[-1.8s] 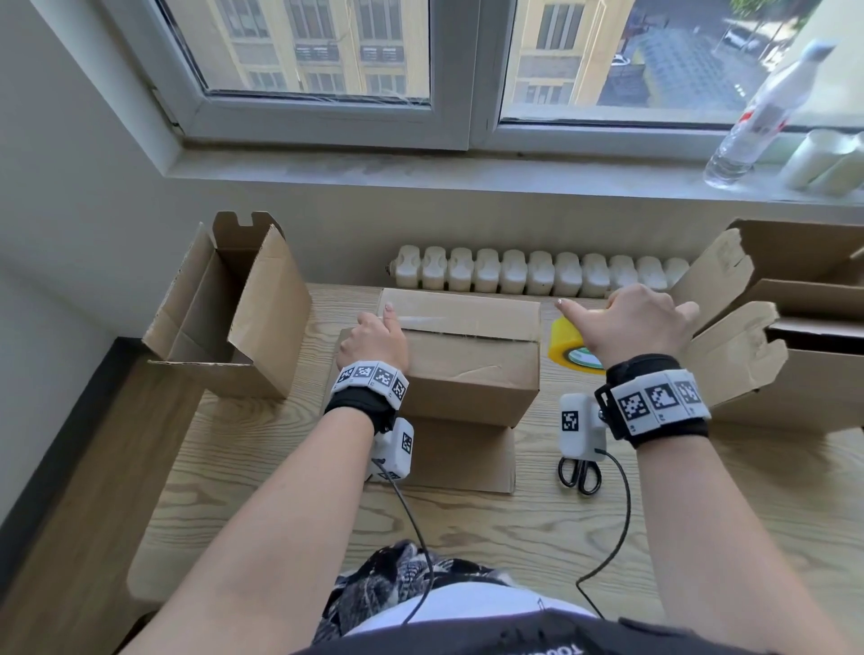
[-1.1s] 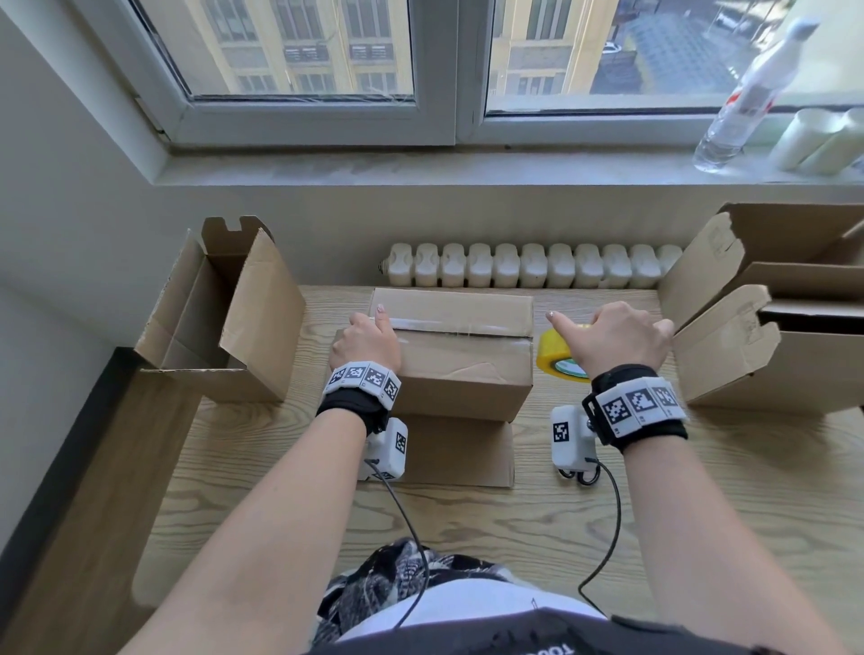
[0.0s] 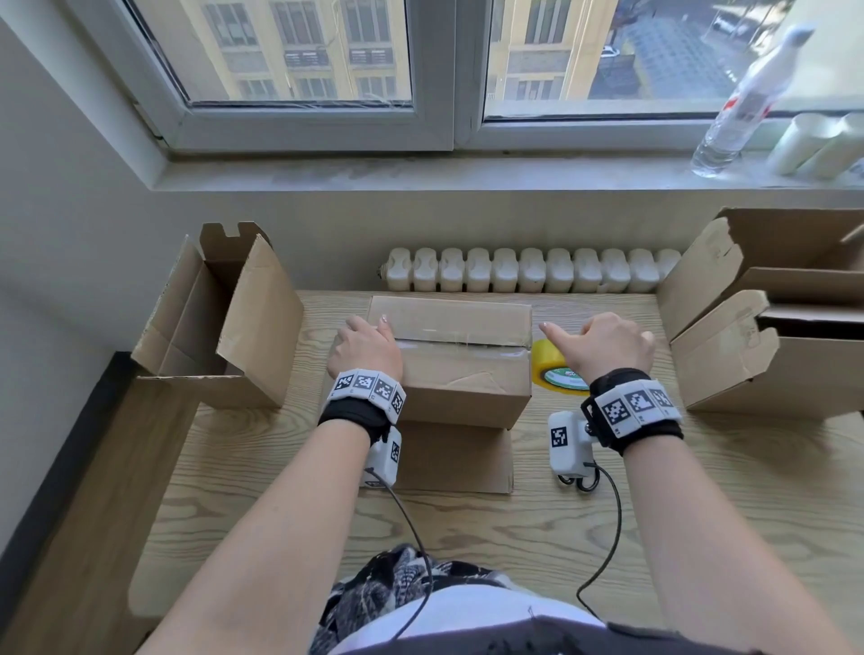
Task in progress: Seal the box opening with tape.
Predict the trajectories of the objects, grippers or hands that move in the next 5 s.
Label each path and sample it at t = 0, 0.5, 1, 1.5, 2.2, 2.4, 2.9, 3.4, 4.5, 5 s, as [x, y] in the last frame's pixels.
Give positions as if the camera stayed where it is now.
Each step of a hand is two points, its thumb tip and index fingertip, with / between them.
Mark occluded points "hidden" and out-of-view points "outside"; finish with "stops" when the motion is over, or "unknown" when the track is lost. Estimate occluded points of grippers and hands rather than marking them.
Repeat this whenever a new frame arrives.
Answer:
brown cardboard box: [445, 362] [450, 362] [445, 360] [430, 359] [421, 364] [408, 374] stops
yellow tape roll: [563, 366] [562, 360] [556, 353] [547, 364] [526, 388] [511, 375] [503, 380] [510, 381] [518, 386] [518, 386]
black-handled scissors: [578, 475] [578, 475] [578, 475] [578, 475] [578, 475] [578, 475] [578, 475] [578, 475] [556, 403] [514, 431]
left hand: [381, 320]/[353, 330] [431, 317]/[385, 289] [505, 336]/[481, 292] [521, 334]/[495, 294] [507, 366]/[458, 311] [488, 356]/[433, 314] [484, 361]/[428, 320] stops
right hand: [550, 320]/[586, 353] [542, 319]/[579, 345] [537, 318]/[572, 342] [552, 317]/[555, 357] [542, 353]/[534, 381] [523, 344]/[523, 375] [495, 358]/[510, 378] [520, 360]/[527, 363] [543, 426]/[548, 416] [498, 423]/[494, 441]

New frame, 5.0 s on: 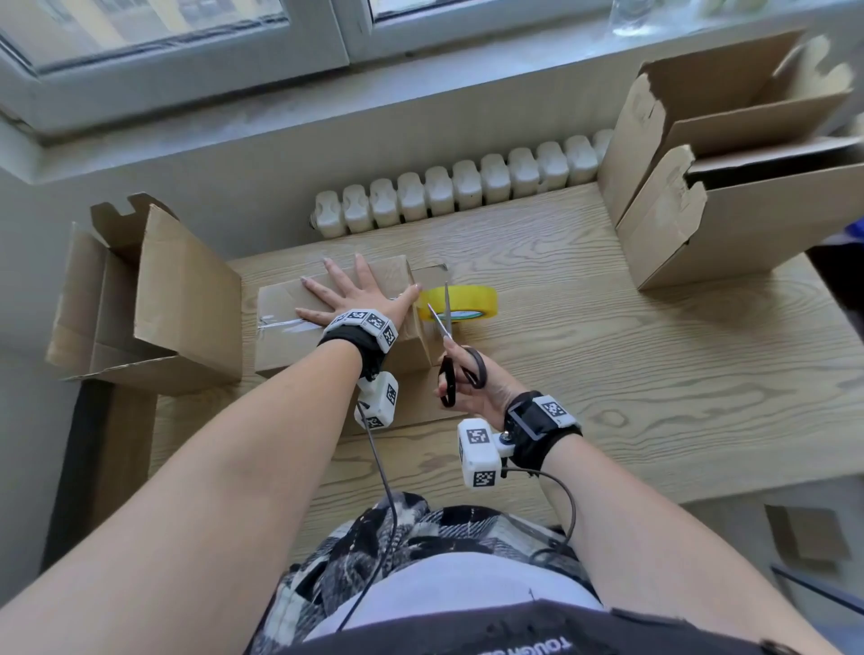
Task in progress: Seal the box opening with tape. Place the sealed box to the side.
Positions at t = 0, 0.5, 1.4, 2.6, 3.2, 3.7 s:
brown cardboard box: [342, 320] [342, 318] [341, 322] [339, 322] [345, 330] [352, 282]
black-handled scissors: [451, 346] [445, 343] [449, 323] [453, 307] [439, 322] [439, 322]
left hand: [421, 284]/[358, 258] [420, 287]/[358, 259] [416, 308]/[361, 254] [372, 283]/[294, 266] [336, 307]/[256, 319] [236, 208]/[239, 249]
right hand: [438, 343]/[440, 361] [424, 335]/[429, 357] [429, 323]/[440, 334] [441, 310]/[445, 320] [366, 306]/[410, 285] [427, 208]/[431, 243]

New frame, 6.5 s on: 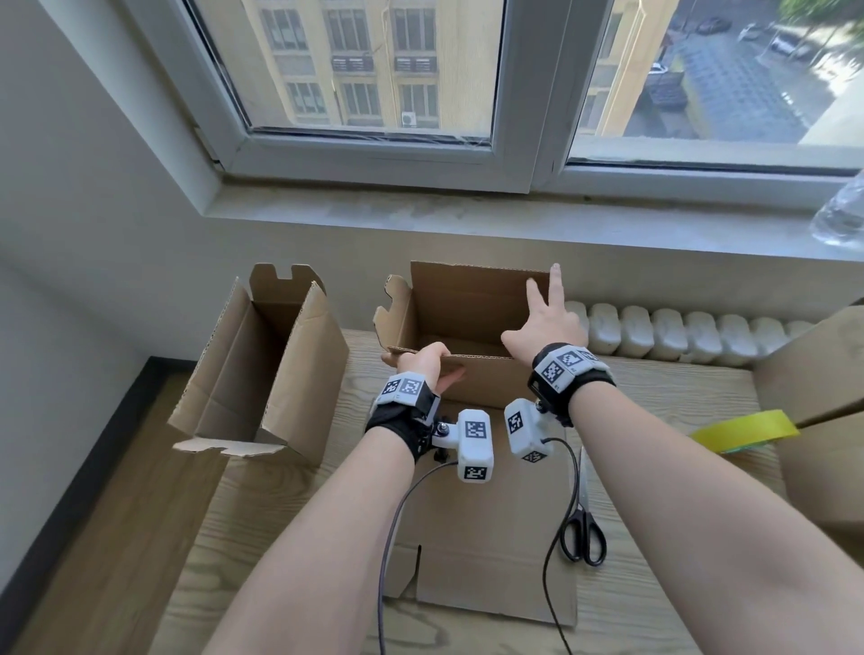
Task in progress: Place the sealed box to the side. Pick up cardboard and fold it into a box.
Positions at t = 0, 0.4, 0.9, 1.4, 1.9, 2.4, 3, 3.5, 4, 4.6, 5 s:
brown cardboard box: [473, 335] [496, 381] stops
foldable brown cardboard carton: [483, 513] [483, 513] [483, 513] [483, 513] [526, 488] [576, 479] [554, 477] [529, 472] [533, 467] stops
left hand: [460, 347]/[422, 352] [470, 343]/[386, 365] [422, 502]/[387, 501] [405, 512]/[357, 509] [449, 461]/[404, 458] [485, 435]/[462, 429] [447, 418]/[435, 439] [436, 416]/[440, 391] [439, 413]/[434, 395] [434, 411]/[441, 404] [455, 423]/[452, 406]
right hand: [512, 336]/[527, 281] [545, 315]/[579, 284] [531, 534]/[547, 504] [554, 536]/[586, 513] [654, 452]/[638, 460] [664, 491]/[724, 435] [670, 452]/[665, 420] [662, 457]/[633, 408] [658, 441]/[639, 410] [662, 448]/[624, 429] [614, 452]/[615, 417]

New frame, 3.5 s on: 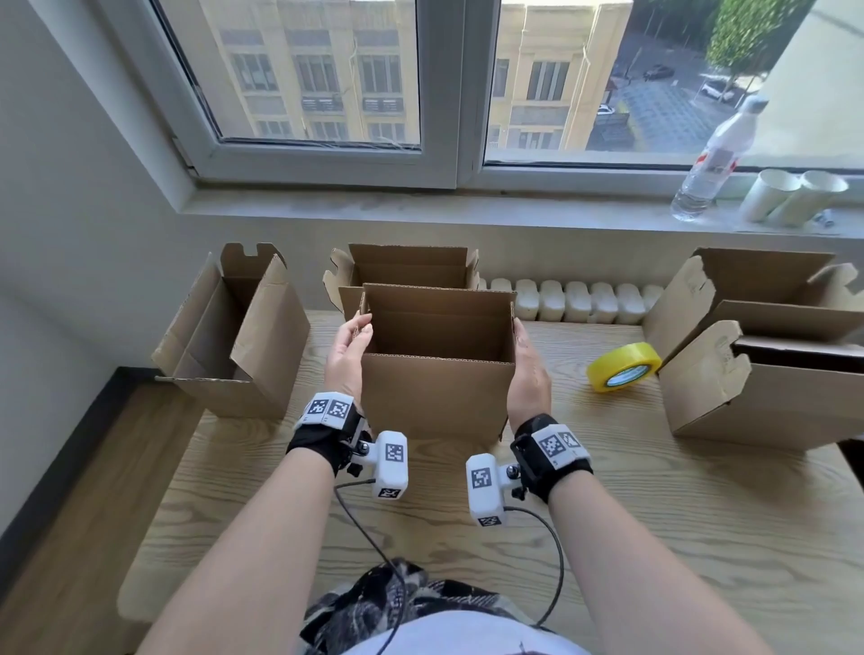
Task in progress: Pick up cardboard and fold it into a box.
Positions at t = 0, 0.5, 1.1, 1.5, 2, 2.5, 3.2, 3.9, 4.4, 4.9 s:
foldable brown cardboard carton: [436, 365] [439, 362] [435, 360] [434, 358] [438, 357] [437, 361] [420, 395] [428, 395] stops
left hand: [365, 327]/[371, 314] [369, 328]/[365, 314] [366, 326]/[372, 325] [378, 326]/[379, 324] [380, 323]/[381, 327] [397, 346]/[378, 334] [383, 384]/[373, 379] [376, 380]/[365, 369] [381, 393]/[358, 362] [396, 395]/[346, 360]
right hand: [525, 341]/[513, 319] [525, 334]/[517, 320] [523, 333]/[506, 333] [492, 341]/[501, 326] [474, 366]/[497, 345] [466, 378]/[484, 354] [457, 405]/[469, 399] [472, 395]/[484, 404] [474, 400]/[505, 372] [474, 399]/[480, 337]

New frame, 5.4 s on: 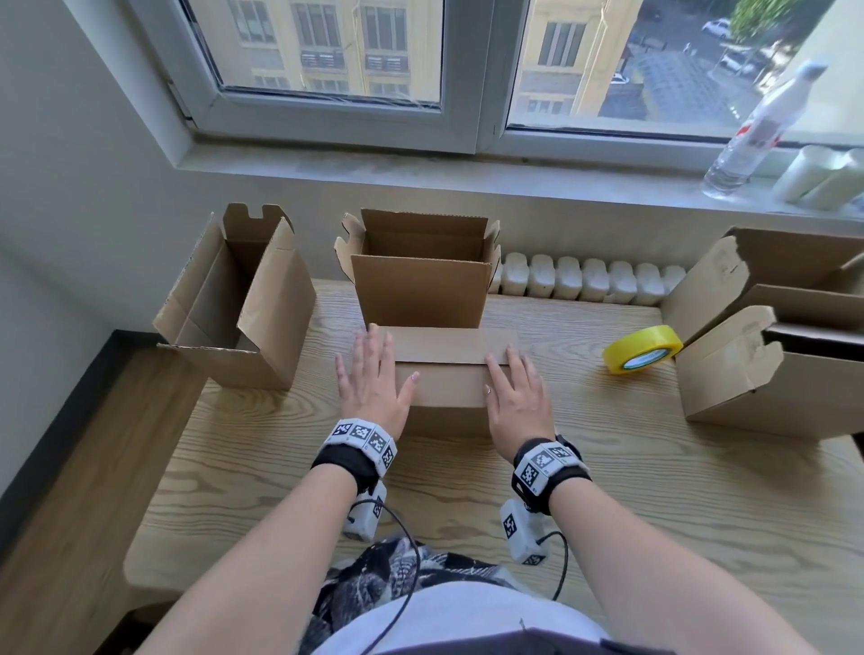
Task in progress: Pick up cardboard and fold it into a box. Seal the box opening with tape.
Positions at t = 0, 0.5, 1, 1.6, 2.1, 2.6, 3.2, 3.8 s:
foldable brown cardboard carton: [443, 378] [445, 381] [443, 380] [440, 379] [437, 376] [410, 373] stops
yellow tape roll: [643, 350] [643, 350] [643, 350] [643, 350] [643, 350] [652, 348] [633, 347] [606, 368]
left hand: [415, 372]/[387, 331] [446, 391]/[414, 339] [449, 392]/[435, 347] [457, 391]/[439, 349] [472, 379]/[461, 337] [585, 341]/[598, 316] [598, 366]/[613, 337] [628, 399]/[608, 378]
right hand: [489, 388]/[491, 357] [489, 392]/[501, 355] [487, 391]/[494, 357] [486, 392]/[492, 359] [487, 384]/[495, 348] [630, 361]/[655, 353] [624, 334]/[624, 347] [625, 357]/[612, 357]

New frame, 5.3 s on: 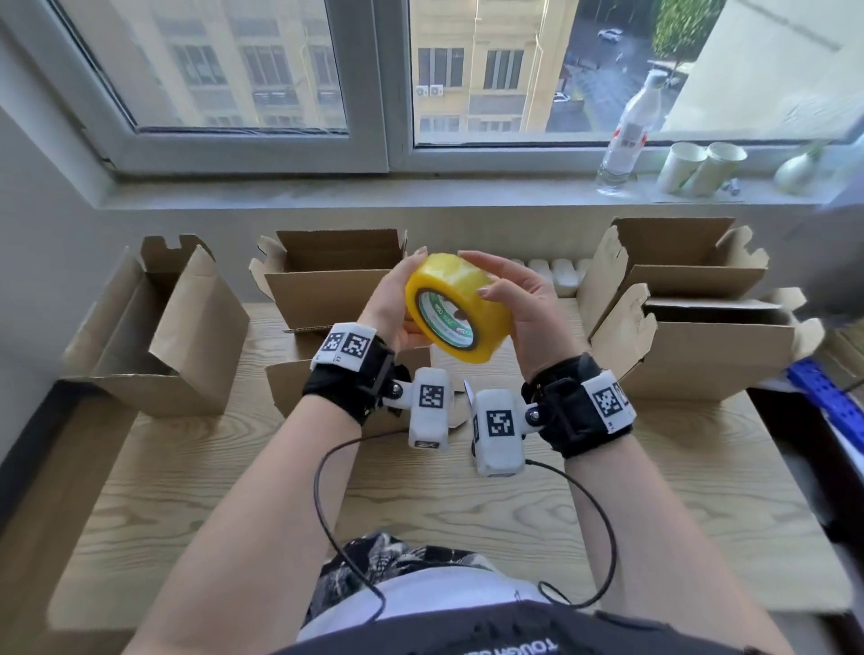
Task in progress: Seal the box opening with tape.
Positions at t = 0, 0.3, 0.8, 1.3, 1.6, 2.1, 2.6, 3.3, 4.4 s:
yellow tape roll: [458, 308] [446, 314] [435, 326] [428, 322] [432, 318] [427, 336] [415, 332] stops
left hand: [429, 253]/[447, 283] [425, 248]/[429, 298] [448, 265]/[425, 309] [427, 257]/[423, 290] [414, 255]/[414, 286] [415, 267]/[406, 307] [387, 264]/[385, 303] [378, 274]/[398, 290] [382, 265]/[388, 297]
right hand: [479, 290]/[461, 262] [455, 283]/[448, 273] [424, 266]/[430, 290] [440, 277]/[442, 303] [445, 284]/[447, 296] [425, 281]/[452, 314] [435, 282]/[413, 301] [445, 286]/[416, 286] [439, 278]/[447, 311]

